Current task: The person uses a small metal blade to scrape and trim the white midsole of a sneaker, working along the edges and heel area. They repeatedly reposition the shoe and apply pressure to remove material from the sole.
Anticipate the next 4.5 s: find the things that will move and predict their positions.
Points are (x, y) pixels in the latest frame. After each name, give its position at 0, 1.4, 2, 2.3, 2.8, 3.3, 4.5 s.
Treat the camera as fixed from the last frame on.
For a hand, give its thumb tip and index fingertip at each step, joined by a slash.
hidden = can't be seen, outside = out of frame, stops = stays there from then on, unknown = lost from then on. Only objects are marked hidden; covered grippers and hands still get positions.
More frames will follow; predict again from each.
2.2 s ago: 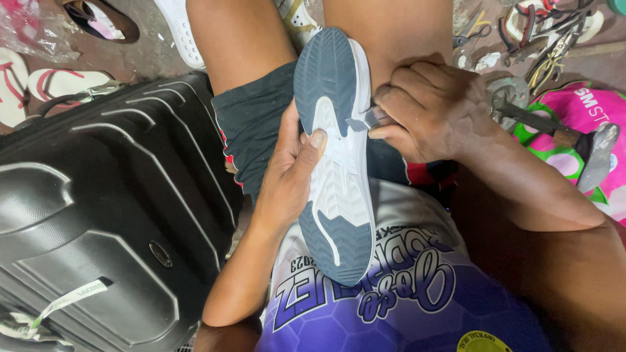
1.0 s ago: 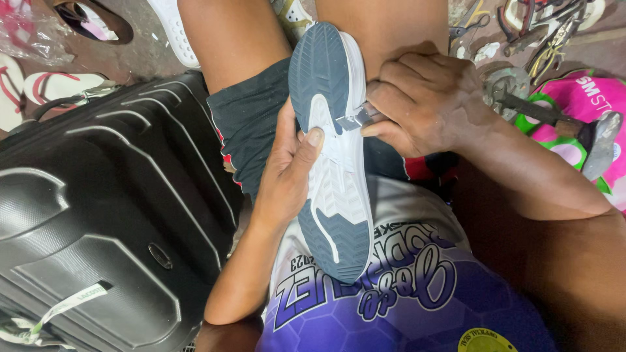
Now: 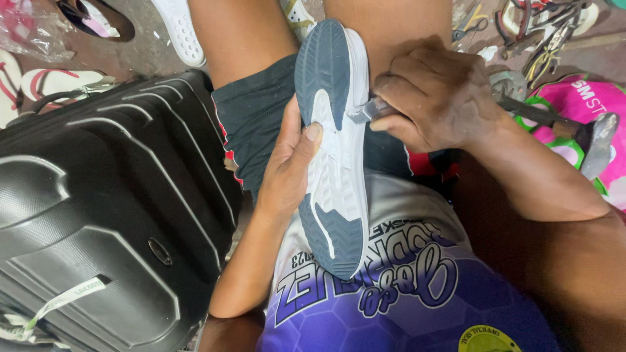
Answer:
white sneaker sole with gray tread: (337, 150) (327, 112) (312, 110) (309, 106) (308, 104) (302, 110) (280, 100)
small metal blade knife: (374, 110) (374, 87) (355, 82) (346, 82) (349, 74) (334, 53) (329, 76)
left hand: (315, 128)/(311, 83) (318, 135)/(299, 120) (299, 120)/(289, 118) (303, 120)/(294, 118) (305, 116)/(294, 112) (292, 115)/(283, 115) (274, 116)/(264, 117)
right hand: (360, 130)/(381, 87) (336, 99)/(347, 105) (319, 90)/(342, 101) (316, 93)/(325, 87) (315, 86)/(313, 76) (305, 74)/(313, 82) (294, 113)/(299, 101)

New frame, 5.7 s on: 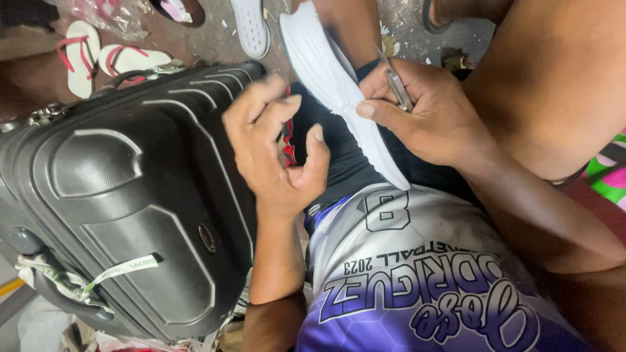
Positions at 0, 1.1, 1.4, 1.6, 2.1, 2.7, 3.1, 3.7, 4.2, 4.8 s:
white sneaker sole with gray tread: (344, 100) (383, 143) (391, 151) (378, 136) outside outside outside outside outside outside
small metal blade knife: (397, 88) (426, 108) (400, 115) (426, 69) (476, 85) (478, 73) (486, 68) stops
left hand: (317, 119)/(294, 95) (362, 131)/(356, 123) (355, 157)/(347, 149) (341, 148)/(335, 143) (394, 85)/(387, 81) (455, 78)/(448, 69) (455, 76)/(449, 67) (459, 79)/(453, 67) (459, 76)/(451, 70) (463, 74)/(452, 67)
right hand: (360, 108)/(370, 99) (387, 133)/(384, 126) (381, 143)/(381, 125) (419, 100)/(432, 74) (491, 103)/(483, 84) (488, 93)/(484, 86) (499, 84)/(497, 65) (499, 87)/(501, 69) (499, 93)/(498, 66) (504, 92)/(502, 61)

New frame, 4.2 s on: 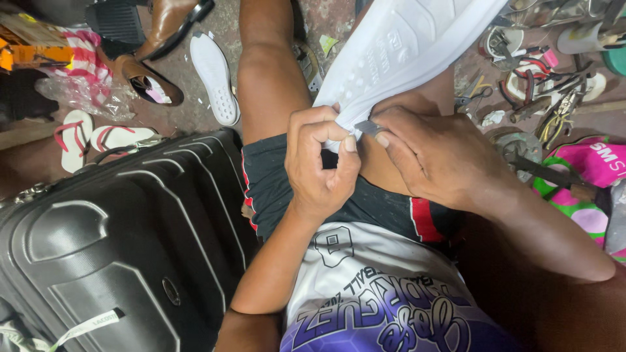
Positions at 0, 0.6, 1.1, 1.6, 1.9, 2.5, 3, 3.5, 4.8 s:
white sneaker sole with gray tread: (395, 53) (385, 51) (433, 29) (458, 29) (460, 25) (467, 26) (468, 31) (475, 39) (482, 37)
small metal blade knife: (373, 128) (375, 126) (383, 111) (384, 105) (390, 103) (387, 110) (390, 109) (392, 110) (390, 116)
left hand: (350, 133)/(342, 130) (352, 132)/(343, 128) (355, 116)/(343, 109) (356, 101)/(345, 96) (355, 101)/(347, 94) (364, 102)/(351, 97) (364, 105)/(354, 99) (362, 109)/(354, 100) (363, 113)/(355, 104)
right hand: (386, 143)/(382, 123) (390, 141)/(382, 119) (402, 130)/(396, 103) (403, 121)/(396, 94) (404, 122)/(400, 94) (401, 132)/(399, 98) (404, 131)/(399, 96) (412, 128)/(406, 98) (401, 138)/(399, 101)

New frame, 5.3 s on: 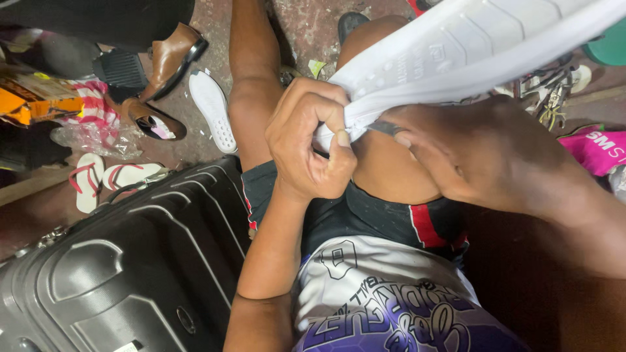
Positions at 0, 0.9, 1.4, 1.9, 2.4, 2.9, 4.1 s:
white sneaker sole with gray tread: (447, 54) (351, 54) (338, 72) (353, 72) (393, 64) (369, 51) (355, 67)
small metal blade knife: (387, 128) (412, 137) (410, 145) (407, 158) (426, 147) (414, 138) (403, 136)
left hand: (343, 133)/(336, 124) (364, 147)/(358, 113) (341, 139)/(336, 137) (337, 142)/(337, 142) (341, 149)/(340, 140) (349, 120)/(351, 105) (335, 116)/(347, 114)
right hand: (413, 146)/(396, 117) (369, 152)/(387, 120) (367, 158)/(385, 132) (360, 170)/(387, 140) (378, 155)/(411, 127) (370, 157)/(395, 131) (359, 161)/(380, 121)

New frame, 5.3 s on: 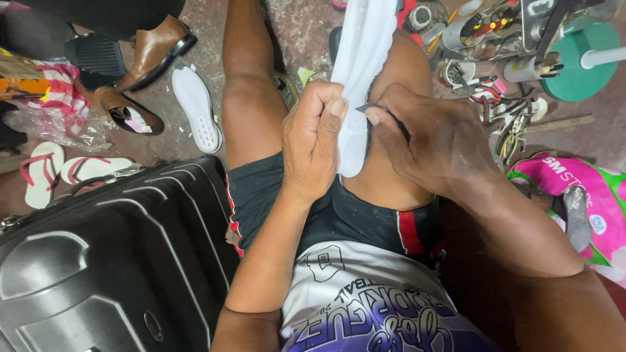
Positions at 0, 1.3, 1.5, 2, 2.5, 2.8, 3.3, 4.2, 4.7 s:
white sneaker sole with gray tread: (362, 66) (352, 66) stops
small metal blade knife: (375, 109) (371, 113) (371, 115) (373, 112) (371, 115) (371, 121) (372, 116) stops
right hand: (372, 115)/(396, 120) (369, 122)/(386, 119) (370, 127)/(388, 124) (370, 123)/(383, 120) (371, 127)/(391, 127) (370, 132)/(390, 128) (371, 127)/(386, 124) (373, 132)/(392, 130) (372, 126)/(392, 126)

